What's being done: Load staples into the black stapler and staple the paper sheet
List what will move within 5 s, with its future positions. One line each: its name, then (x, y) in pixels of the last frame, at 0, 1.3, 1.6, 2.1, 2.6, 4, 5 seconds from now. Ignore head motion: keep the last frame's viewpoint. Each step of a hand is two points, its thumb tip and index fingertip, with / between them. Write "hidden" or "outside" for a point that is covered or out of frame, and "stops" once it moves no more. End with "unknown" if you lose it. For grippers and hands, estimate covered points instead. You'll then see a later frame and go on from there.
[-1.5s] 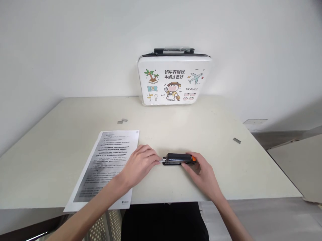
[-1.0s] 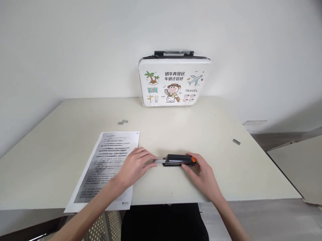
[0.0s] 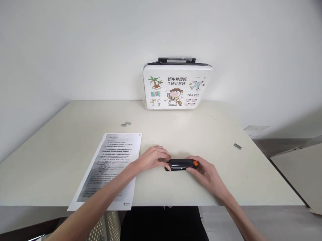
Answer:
black stapler with orange button: (182, 165) (183, 162) (184, 161) (182, 162) (177, 162) stops
printed paper sheet: (110, 169) (133, 197) (136, 201) (138, 200) (140, 205) stops
left hand: (173, 171)/(172, 166) (159, 157)/(159, 151) (161, 159)/(159, 154) (160, 174)/(164, 164) (165, 186)/(170, 170) stops
right hand: (188, 167)/(186, 162) (190, 167)/(191, 160) (188, 167)/(191, 160) (190, 155)/(188, 150) (170, 144)/(170, 147) (168, 144)/(167, 146) (166, 145)/(167, 148)

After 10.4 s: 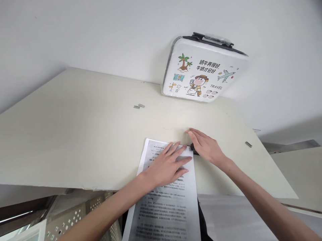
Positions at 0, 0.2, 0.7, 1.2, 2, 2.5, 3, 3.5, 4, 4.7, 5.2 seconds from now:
black stapler with orange button: (194, 149) (195, 150) (199, 150) (193, 150) (200, 152) (221, 158) (251, 157) (250, 164) (228, 153) (182, 125) (182, 124)
printed paper sheet: (165, 187) (165, 188) (166, 187) (164, 187) (153, 183) (149, 183) (197, 153) (218, 138) (224, 140) stops
left hand: (188, 171)/(191, 160) (188, 171)/(191, 159) (189, 172)/(191, 160) (188, 171)/(191, 159) (175, 166)/(179, 154) (135, 172)/(141, 147) (188, 143)/(185, 128) (215, 127)/(207, 116) (191, 129)/(191, 124) (165, 113)/(164, 117) (157, 109)/(158, 112)
right hand: (191, 133)/(185, 136) (192, 132)/(185, 135) (194, 131)/(187, 133) (191, 134)/(186, 133) (204, 142)/(197, 146) (222, 163)/(218, 157) (249, 164)/(235, 156) (245, 172)/(240, 165) (227, 159)/(222, 153) (183, 128)/(182, 124) (192, 121)/(183, 121)

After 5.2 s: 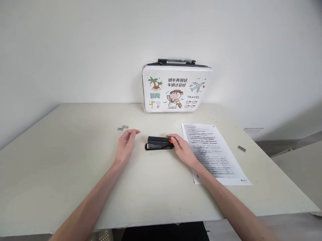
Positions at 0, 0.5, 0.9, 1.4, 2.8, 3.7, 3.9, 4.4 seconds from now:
black stapler with orange button: (159, 143) (160, 145) (156, 147) (158, 145) (125, 133) stops
printed paper sheet: (212, 151) (212, 151) (212, 151) (212, 151) (212, 151) (212, 151) (212, 151) (208, 158)
strip of staples: hidden hidden hidden (140, 145) (130, 147) (239, 152) (247, 156) (249, 160)
left hand: (135, 131)/(138, 134) (133, 130)/(137, 133) (136, 135)/(145, 137) (138, 137)/(142, 139) (128, 140)/(130, 139) (170, 159)/(172, 155) (190, 174)/(193, 163) (198, 181)/(205, 173)
right hand: (172, 138)/(166, 138) (165, 148)/(166, 143) (169, 150)/(160, 152) (171, 149)/(163, 151) (132, 133)/(133, 128) (237, 153)/(236, 152) (246, 157)/(246, 154) (222, 175)/(218, 160)

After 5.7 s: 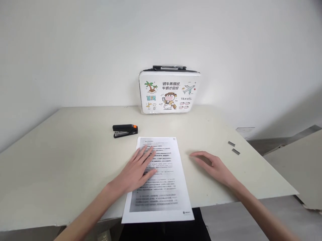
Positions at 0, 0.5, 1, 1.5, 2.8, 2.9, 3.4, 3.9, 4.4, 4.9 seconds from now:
black stapler with orange button: (125, 131) (125, 131) (125, 131) (125, 131) (178, 147) stops
printed paper sheet: (157, 174) (122, 177) (114, 176) stops
strip of staples: hidden hidden hidden hidden (121, 130) (121, 130) (121, 130) (121, 130) (128, 136) (136, 143)
left hand: (156, 171)/(158, 152) (117, 166)/(120, 150) (110, 161)/(111, 145) (122, 132)/(121, 124) (174, 152)/(173, 142) (171, 153)/(168, 146) (167, 152)/(164, 151) (149, 150)/(147, 146) (121, 131)/(117, 133) (131, 144)/(132, 148)
right hand: (198, 160)/(192, 157) (185, 138)/(183, 140) (185, 139)/(183, 141) (186, 139)/(183, 141) (186, 137)/(182, 142) (187, 137)/(181, 141) (185, 140)/(180, 145) (179, 151)/(179, 147) stops

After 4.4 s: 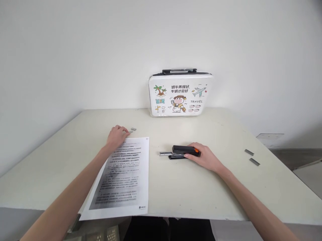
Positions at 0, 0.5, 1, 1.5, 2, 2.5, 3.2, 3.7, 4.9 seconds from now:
strip of staples: (136, 137) (143, 144) (140, 157) (136, 155) (163, 155) (164, 154) hidden hidden hidden
left hand: (131, 132)/(128, 133) (139, 145)/(139, 148) (138, 153)/(136, 154) (141, 157)/(141, 157) (160, 153)/(163, 154) (162, 153)/(164, 154) (165, 155)/(163, 154) (174, 164)/(171, 157) (134, 138)/(133, 138)

